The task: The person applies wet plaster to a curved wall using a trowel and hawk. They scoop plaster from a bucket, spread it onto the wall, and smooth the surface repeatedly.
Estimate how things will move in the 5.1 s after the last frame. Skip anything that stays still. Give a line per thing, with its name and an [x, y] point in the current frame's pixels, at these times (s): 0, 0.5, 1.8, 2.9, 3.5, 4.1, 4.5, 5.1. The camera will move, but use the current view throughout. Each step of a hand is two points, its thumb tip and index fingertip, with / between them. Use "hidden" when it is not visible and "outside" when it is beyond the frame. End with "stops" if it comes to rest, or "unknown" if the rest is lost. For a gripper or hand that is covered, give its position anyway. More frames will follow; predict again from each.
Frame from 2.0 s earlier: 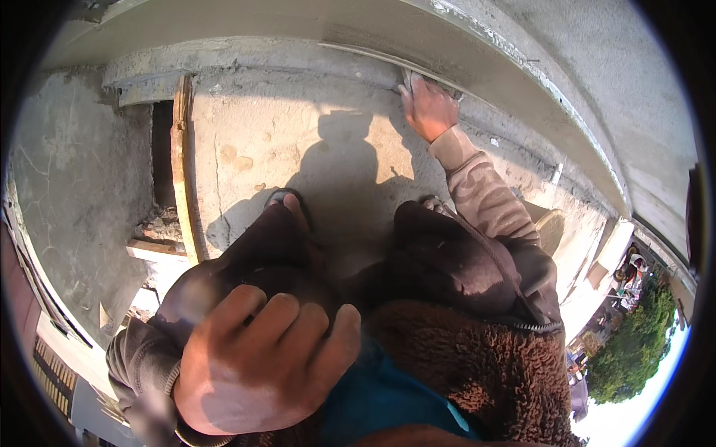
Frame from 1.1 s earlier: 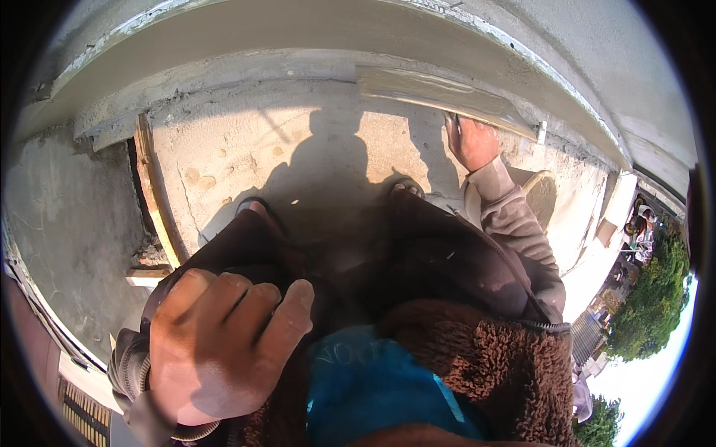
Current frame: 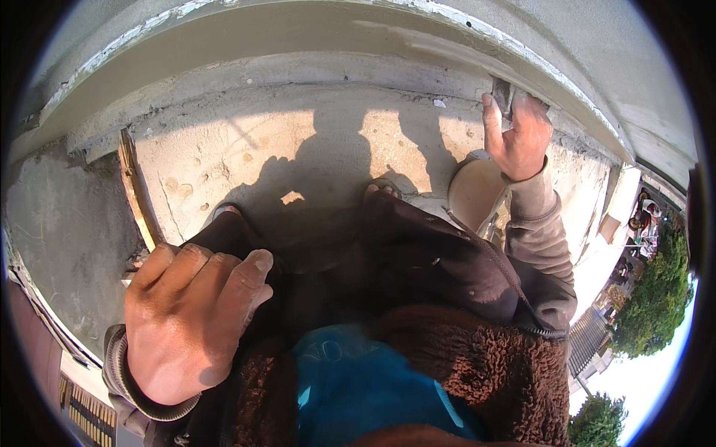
rectangular plastering float: [506, 78] [356, 57] [268, 59] [229, 59] outside [489, 81] [535, 50] outside
left hand: [249, 297]/[254, 254] [236, 339]/[240, 303] [213, 359]/[208, 338] [194, 366]/[189, 349] [201, 362]/[200, 345] [214, 286]/[211, 263] [240, 241]/[242, 217] [271, 327]/[270, 304]
right hand: [483, 98]/[498, 76] [357, 81]/[365, 68] [277, 91]/[280, 68] [239, 88]/[244, 75] [257, 55]/[281, 16] [490, 96]/[478, 99] [563, 54]/[555, 49] [365, 70]/[349, 43]

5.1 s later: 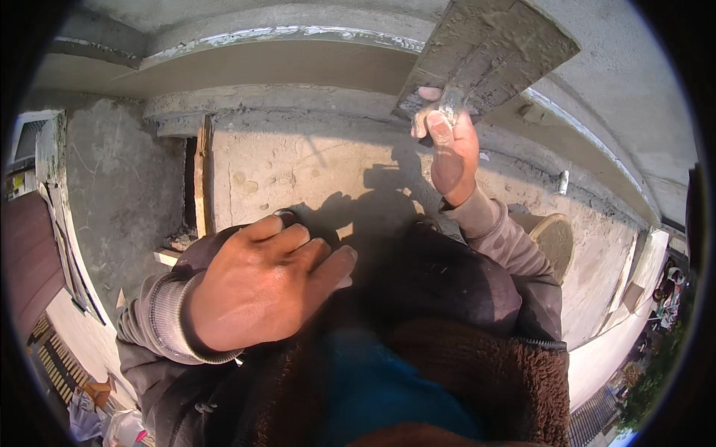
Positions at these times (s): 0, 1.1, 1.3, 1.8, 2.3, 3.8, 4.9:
rectangular plastering float: [483, 58] [173, 94] [185, 91] [232, 69] [351, 63] [548, 131] [584, 156]
left hand: [329, 282]/[339, 256] [220, 312]/[223, 272] [225, 306]/[228, 271] [267, 322]/[265, 278] [312, 289]/[293, 257] [323, 184]/[317, 161] [314, 159]/[307, 142]
right hand: [431, 112]/[421, 93] [160, 121]/[171, 99] [171, 119]/[185, 97] [230, 107]/[238, 80] [331, 105]/[337, 81] [521, 141]/[521, 130] [578, 170]/[585, 160]

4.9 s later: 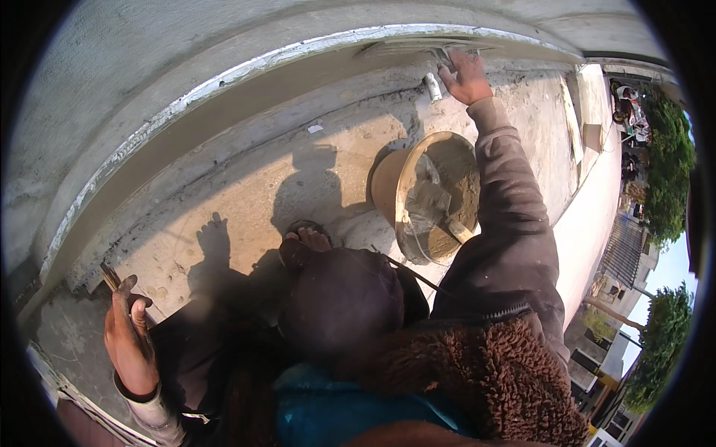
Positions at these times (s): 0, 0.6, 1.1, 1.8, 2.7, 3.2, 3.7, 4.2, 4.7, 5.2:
rectangular plastering float: [439, 48] [527, 44] [567, 158] [578, 136] [392, 61] [430, 43] [460, 67] [351, 70] [396, 45] [353, 55]
left hand: [136, 298]/[130, 282] [156, 300]/[153, 291] [265, 386]/[267, 397] [444, 401]/[433, 403] [520, 233]/[510, 232] [546, 236]/[523, 241] [567, 234]/[543, 229] [560, 254]/[554, 242] [548, 270]/[542, 258] [543, 263]/[544, 258]
right hand: [439, 68]/[444, 52] [507, 77]/[520, 57] [567, 185]/[565, 164] [581, 167]/[581, 143] [399, 90]/[396, 72] [431, 72]/[425, 49] [470, 85]/[469, 71] [362, 91]/[357, 79] [386, 84]/[386, 68] [360, 86]/[361, 73]

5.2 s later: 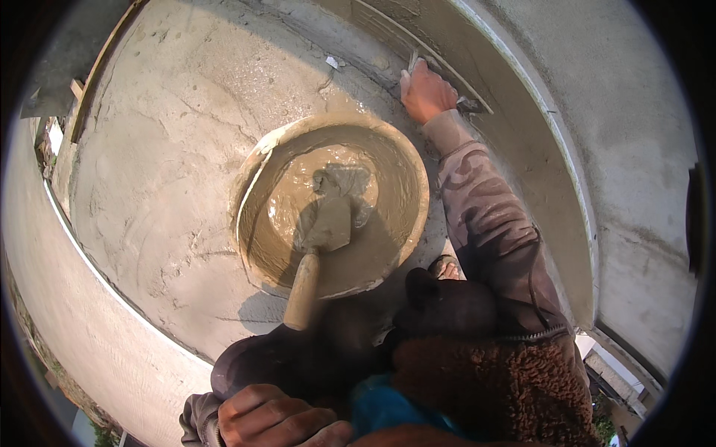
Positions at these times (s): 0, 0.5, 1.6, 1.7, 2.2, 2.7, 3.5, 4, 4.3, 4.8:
rectangular plastering float: [427, 53] [494, 51] [468, 54] [498, 65] [529, 66] [515, 135] [484, 28] outside outside outside
left hand: [338, 423]/[343, 417] [335, 435]/[361, 403] [397, 439]/[395, 407] [398, 438]/[397, 404] [408, 442]/[411, 402] outside/[418, 406] outside/[414, 411] [388, 444]/[357, 400] [397, 437]/[351, 391] [410, 440]/[353, 395]
right hand: [403, 76]/[418, 76] [450, 66]/[466, 57] [428, 64]/[443, 53] [459, 84]/[475, 69] [510, 83]/[512, 72] [516, 163]/[499, 160] [441, 42]/[439, 21] [263, 17]/[275, 4] [253, 3]/outside outside

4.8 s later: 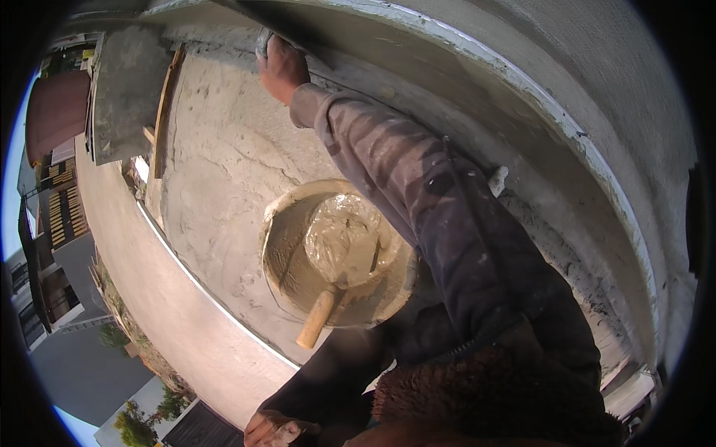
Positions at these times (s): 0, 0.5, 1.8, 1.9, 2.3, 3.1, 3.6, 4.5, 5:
rectangular plastering float: [271, 27] [291, 31] [492, 119] [501, 121] [565, 162] [642, 318] [381, 74] [327, 32] [413, 69]
left hand: [289, 446]/[271, 403] outside/[279, 415] outside/[295, 426] outside/[295, 426] outside/[292, 417] outside/[299, 406] outside/[295, 408] [274, 440]/[258, 386] [270, 429]/[253, 375]
right hand: [256, 56]/[269, 45] [283, 66]/[298, 57] [467, 159]/[479, 150] [477, 166]/[489, 158] [530, 206]/[537, 194] [610, 308]/[619, 304] [380, 145]/[393, 130] [320, 76]/[333, 63] [394, 113]/[414, 105]

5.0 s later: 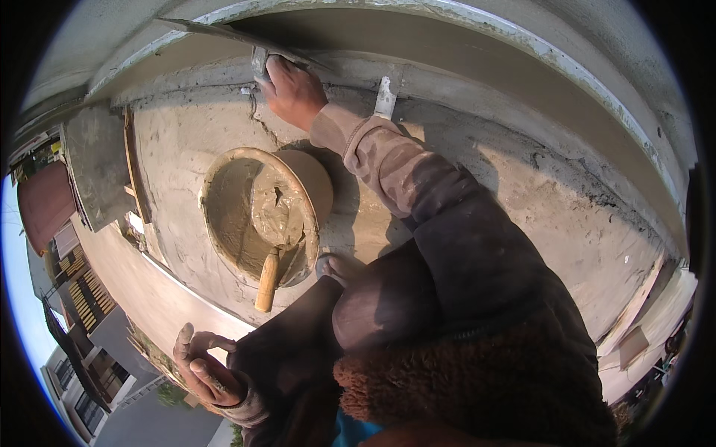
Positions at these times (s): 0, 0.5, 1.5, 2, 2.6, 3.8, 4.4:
rectangular plastering float: [255, 45] [331, 43] [531, 82] [625, 178] [673, 129] [443, 76] [346, 50]
left hand: [192, 366]/[183, 322] [173, 348]/[163, 304] [162, 342]/[149, 290] [164, 325]/[159, 277] [159, 329]/[155, 280] [317, 342]/[304, 344] [338, 391]/[326, 372]
right hand: [259, 84]/[270, 70] [338, 89]/[351, 75] [505, 132]/[509, 118] [602, 228]/[591, 215] [659, 145]/[649, 153] [399, 127]/[399, 115] [344, 95]/[355, 82]

